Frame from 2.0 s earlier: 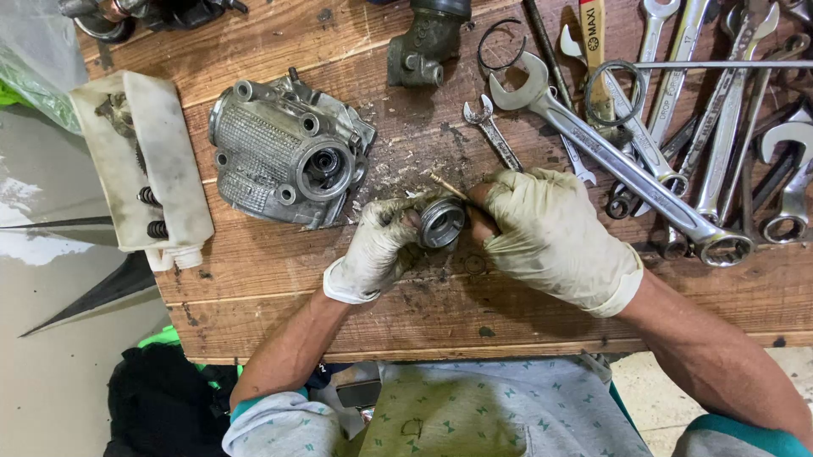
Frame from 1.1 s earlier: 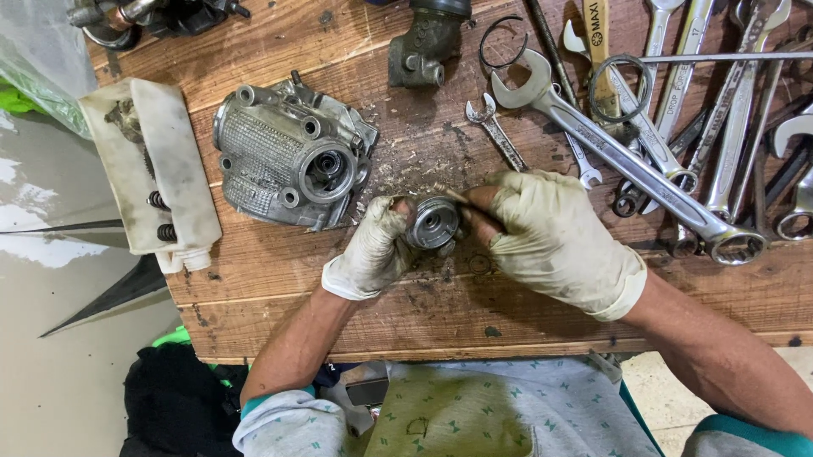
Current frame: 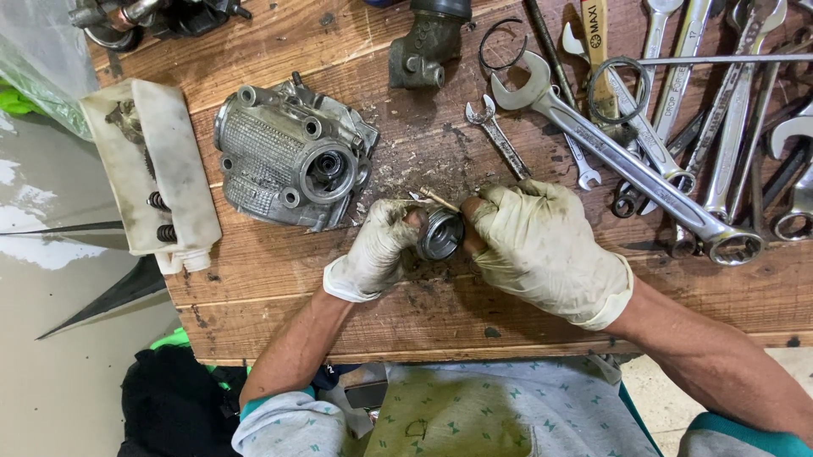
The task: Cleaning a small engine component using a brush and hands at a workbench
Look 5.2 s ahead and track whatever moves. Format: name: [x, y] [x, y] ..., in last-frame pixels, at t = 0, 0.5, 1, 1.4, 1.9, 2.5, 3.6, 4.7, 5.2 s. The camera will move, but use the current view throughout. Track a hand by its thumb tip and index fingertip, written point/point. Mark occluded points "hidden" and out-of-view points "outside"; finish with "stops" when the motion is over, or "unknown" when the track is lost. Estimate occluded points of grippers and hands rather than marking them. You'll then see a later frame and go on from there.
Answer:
round metal engine cap: [441, 235] [437, 241] [437, 226] [436, 215] stops
thin metal pick with brass end: [447, 204] [458, 182] [473, 165] [469, 179] stops
wooden brush with red tip: [597, 44] [597, 44] [597, 44] [597, 44] [597, 44] [597, 44] [597, 44] [721, 23] [510, 224]
long thin steel rod: [728, 60] [728, 60] [728, 60] [728, 60] [728, 60] [775, 112] hidden hidden [713, 102]
left hand: [451, 206]/[441, 229] [435, 214]/[453, 222] [410, 218]/[424, 210] [408, 206]/[415, 207] [419, 210]/[430, 188] [418, 209]/[425, 191] [426, 210]/[441, 192] [437, 208]/[447, 188] [433, 212]/[434, 190]
right hand: [477, 224]/[486, 212] [472, 218]/[486, 199] [517, 195]/[504, 161] [530, 171]/[514, 154] [673, 105]/[686, 56] [547, 129]/[598, 80] [603, 21]/[659, 27] [722, 64]/[737, 20] [482, 225]/[495, 206]

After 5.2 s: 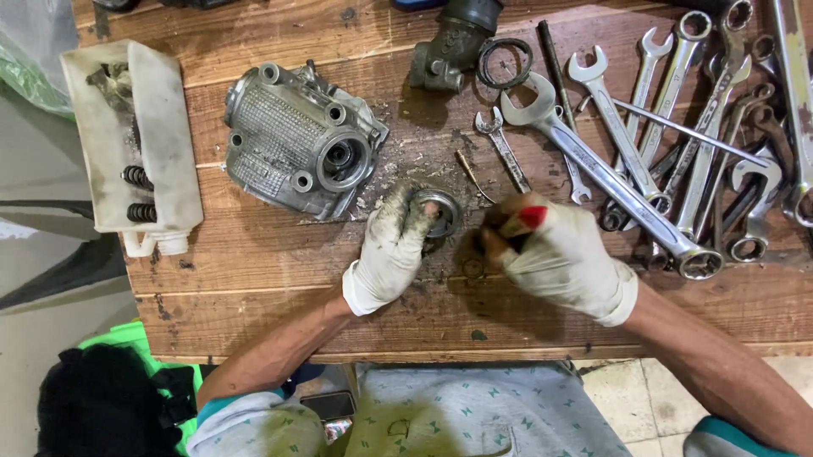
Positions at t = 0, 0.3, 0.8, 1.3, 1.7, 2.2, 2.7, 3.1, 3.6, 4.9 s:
round metal engine cap: [436, 215] [437, 213] [431, 212] [430, 208] [426, 207] [422, 204] [418, 200] [418, 200] [419, 190] [425, 201]
thin metal pick with brass end: [475, 183] [475, 183] [475, 183] [475, 183] [475, 183] [475, 183] [475, 183] [475, 183] [475, 183] [494, 157]
wooden brush with red tip: [513, 226] [575, 207] [568, 215] [512, 284] [528, 256] [527, 263] [562, 233] [540, 190] [501, 246] [501, 246]
left hand: [434, 211]/[435, 190] [419, 215]/[432, 200] [426, 202]/[425, 186] [425, 196]/[428, 184] [418, 193]/[418, 183] [418, 192]/[413, 175] [417, 187]/[407, 167] [408, 194]/[401, 164] [412, 190]/[410, 173] [427, 199]/[427, 172]
right hand: [482, 227]/[496, 210] [497, 202]/[495, 200] [493, 234]/[485, 239] [474, 271]/[465, 281] [468, 283]/[464, 301] [463, 266]/[479, 280] [496, 219]/[499, 198] [501, 211]/[523, 191] [485, 211]/[513, 207] [488, 163]/[513, 137]

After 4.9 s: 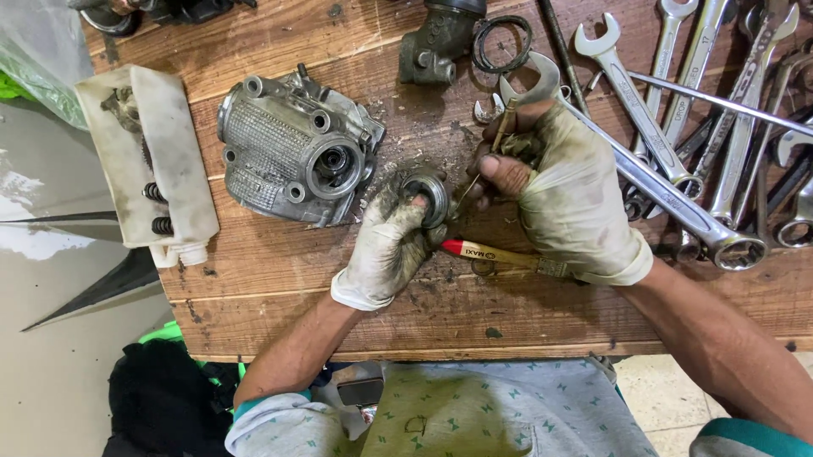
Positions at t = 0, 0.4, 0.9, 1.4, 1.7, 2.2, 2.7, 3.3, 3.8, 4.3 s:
thin metal pick with brass end: [490, 152] [478, 168] [485, 173] [490, 191] [489, 198] [487, 199] [487, 201] [488, 203] [493, 203] [488, 214]
left hand: [425, 200]/[426, 171] [422, 196]/[438, 178] [422, 193]/[431, 184] [420, 191]/[426, 180] [420, 188]/[423, 185] [419, 189]/[429, 182] [417, 185]/[421, 192] [415, 186]/[418, 187] [417, 186]/[423, 186] [416, 186]/[411, 192]
right hand: [483, 160]/[508, 129] [472, 173]/[497, 153] [467, 179]/[492, 166] [460, 195]/[491, 191] [458, 201]/[487, 202] [460, 200]/[489, 202] [460, 202]/[486, 205] [459, 200]/[492, 205] [465, 198]/[489, 200] [461, 210]/[488, 215]

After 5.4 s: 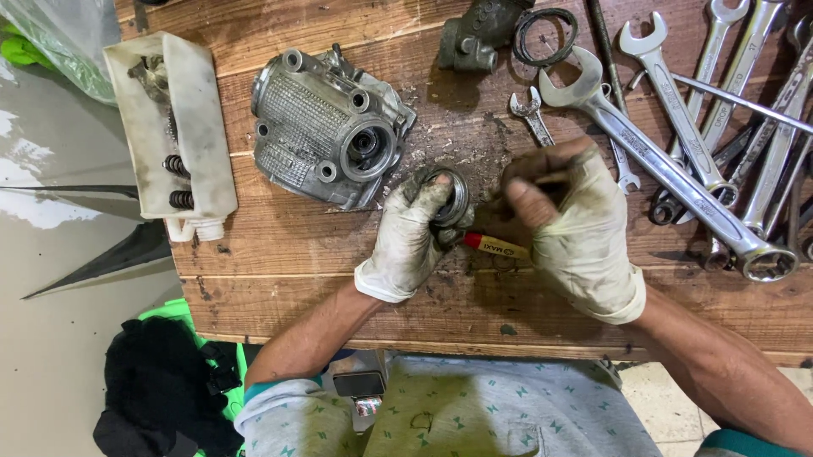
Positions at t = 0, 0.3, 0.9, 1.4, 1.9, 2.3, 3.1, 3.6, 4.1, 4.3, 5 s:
thin metal pick with brass end: [533, 183] [520, 184] [520, 197] [521, 199] [518, 211] [517, 213] [537, 192] [529, 173] [510, 152] stops
left hand: [446, 181]/[447, 175] [440, 185]/[436, 165] [440, 181]/[439, 161] [442, 180]/[443, 178] [442, 176]/[440, 182] [449, 181]/[445, 183] [446, 180]/[448, 179] [439, 184]/[436, 165] [439, 185]/[434, 161] [442, 184]/[444, 165] [447, 190]/[436, 166]
right hand: [506, 185]/[531, 174] [500, 191]/[505, 177] [493, 196]/[512, 189] [490, 197]/[516, 198] [488, 203]/[519, 210] [483, 209]/[503, 208] [502, 189]/[532, 188] [520, 176]/[534, 158] [510, 171]/[516, 146] [479, 207]/[481, 183] [529, 174]/[547, 194]

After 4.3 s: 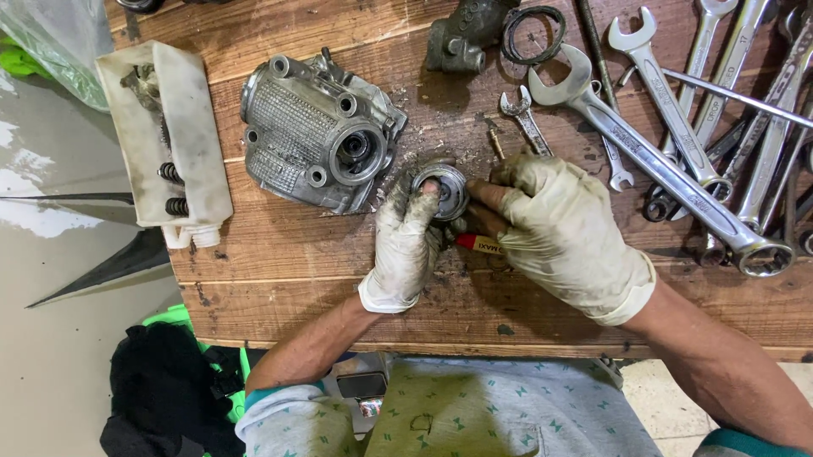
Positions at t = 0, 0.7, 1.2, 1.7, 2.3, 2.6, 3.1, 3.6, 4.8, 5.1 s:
round metal engine cap: [440, 192] [439, 186] [438, 185] [441, 183] [448, 179] [447, 178] [445, 181] [445, 177] [450, 179] [447, 171]
thin metal pick with brass end: [499, 152] [499, 152] [503, 149] [508, 145] [510, 141] [516, 148] [510, 157] [511, 168] [524, 168] [515, 170]
left hand: [434, 187]/[436, 166] [439, 191]/[428, 168] [445, 179]/[435, 158] [449, 192]/[446, 141] [457, 188]/[453, 143] [456, 187]/[456, 139] [460, 201]/[454, 150] [467, 197]/[458, 141] [448, 211]/[444, 161] [445, 178]/[455, 128]
right hand: [472, 209]/[472, 185] [521, 174]/[540, 193] [536, 180]/[540, 169] [505, 185]/[509, 125] [497, 161]/[509, 153] [492, 161]/[511, 141] [485, 171]/[504, 158] [480, 176]/[509, 175] [504, 168]/[530, 166] [492, 173]/[511, 168]

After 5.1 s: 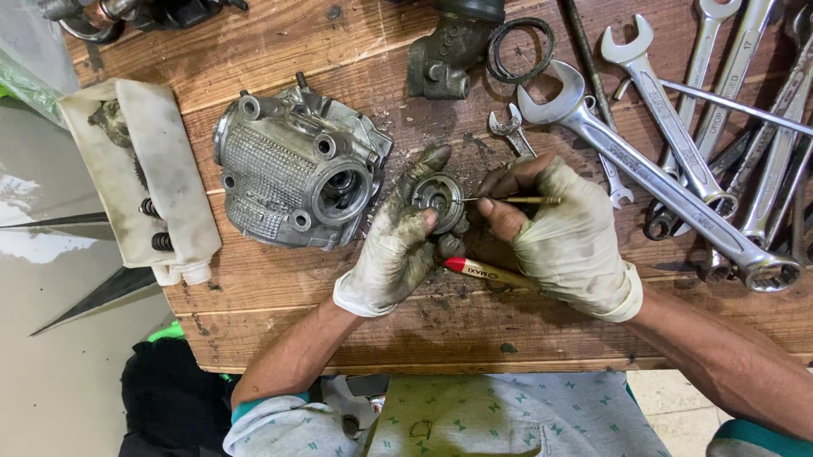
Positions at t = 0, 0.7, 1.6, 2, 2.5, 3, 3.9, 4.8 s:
thin metal pick with brass end: [508, 199] [522, 211] [519, 216] [517, 216] [516, 226] [512, 226] [493, 256] [495, 245]
left hand: [435, 216]/[443, 151] [418, 212]/[455, 191] [417, 208]/[450, 196] [418, 207]/[452, 200] [431, 206]/[445, 214] [429, 206]/[439, 203] [436, 182]/[431, 184] [434, 196]/[439, 191]
right hand: [485, 202]/[504, 196] [493, 212]/[515, 204] [477, 218]/[506, 216] [477, 217]/[501, 217] [474, 223]/[509, 232] [470, 222]/[494, 230] [463, 233]/[466, 237] [458, 228]/[471, 225]

